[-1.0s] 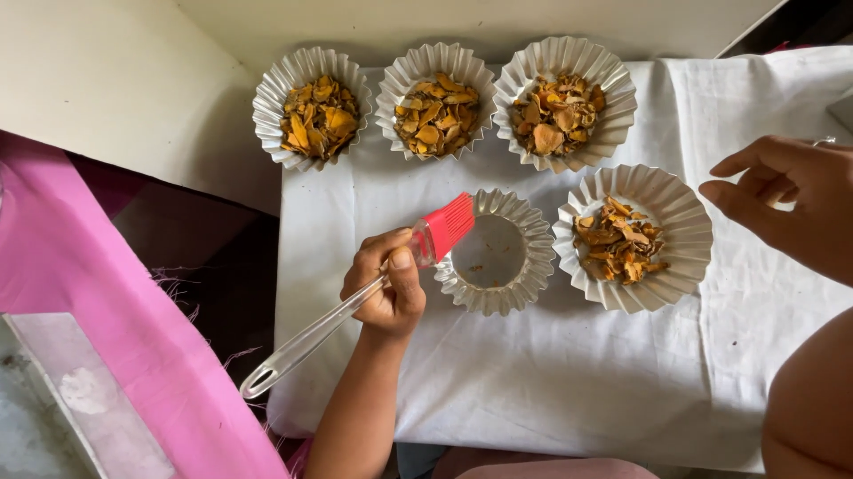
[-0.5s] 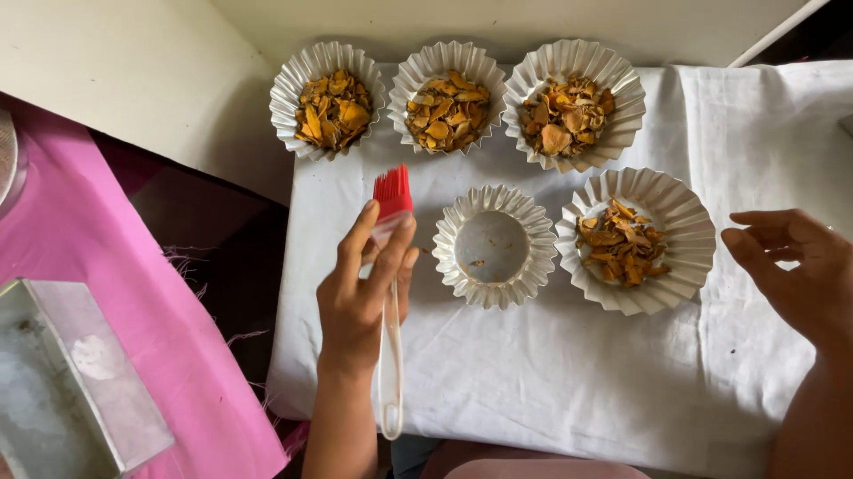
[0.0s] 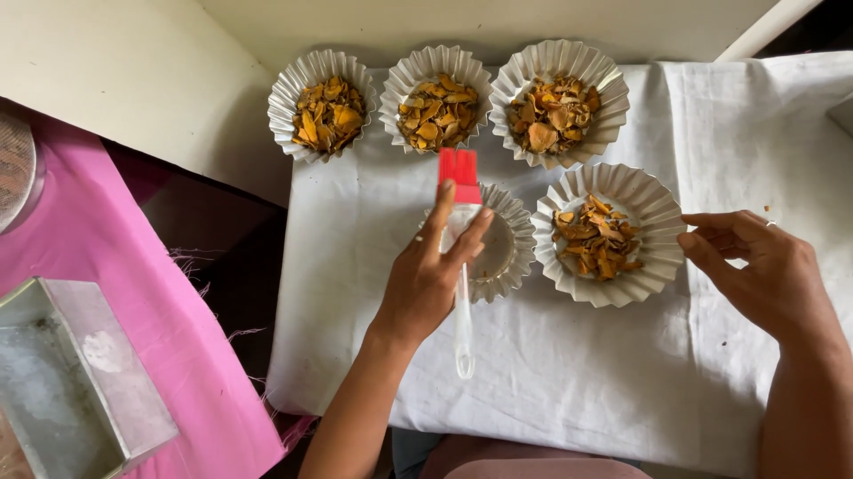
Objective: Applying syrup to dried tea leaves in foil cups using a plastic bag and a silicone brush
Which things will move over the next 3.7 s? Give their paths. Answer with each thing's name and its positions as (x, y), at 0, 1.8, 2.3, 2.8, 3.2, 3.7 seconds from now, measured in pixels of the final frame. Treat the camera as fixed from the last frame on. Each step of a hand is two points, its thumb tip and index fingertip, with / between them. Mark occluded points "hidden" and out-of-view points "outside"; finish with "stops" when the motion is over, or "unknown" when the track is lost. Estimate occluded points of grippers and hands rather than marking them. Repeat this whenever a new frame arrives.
red silicone brush with clear handle: (461, 255) (413, 227) (398, 228) stops
empty fluted foil cup: (488, 245) (412, 234) (395, 229) stops
large fluted foil cup of dried leaves: (610, 234) (610, 234) (610, 234) (558, 235) (546, 234) (546, 234)
clear plastic bag: hidden hidden hidden (793, 139) (618, 231) (546, 217)
left hand: (470, 244)/(486, 211) (446, 287)/(472, 255) (528, 299)/(557, 269) (503, 292)/(521, 277) (574, 254)/(539, 174) (529, 224)/(541, 216)

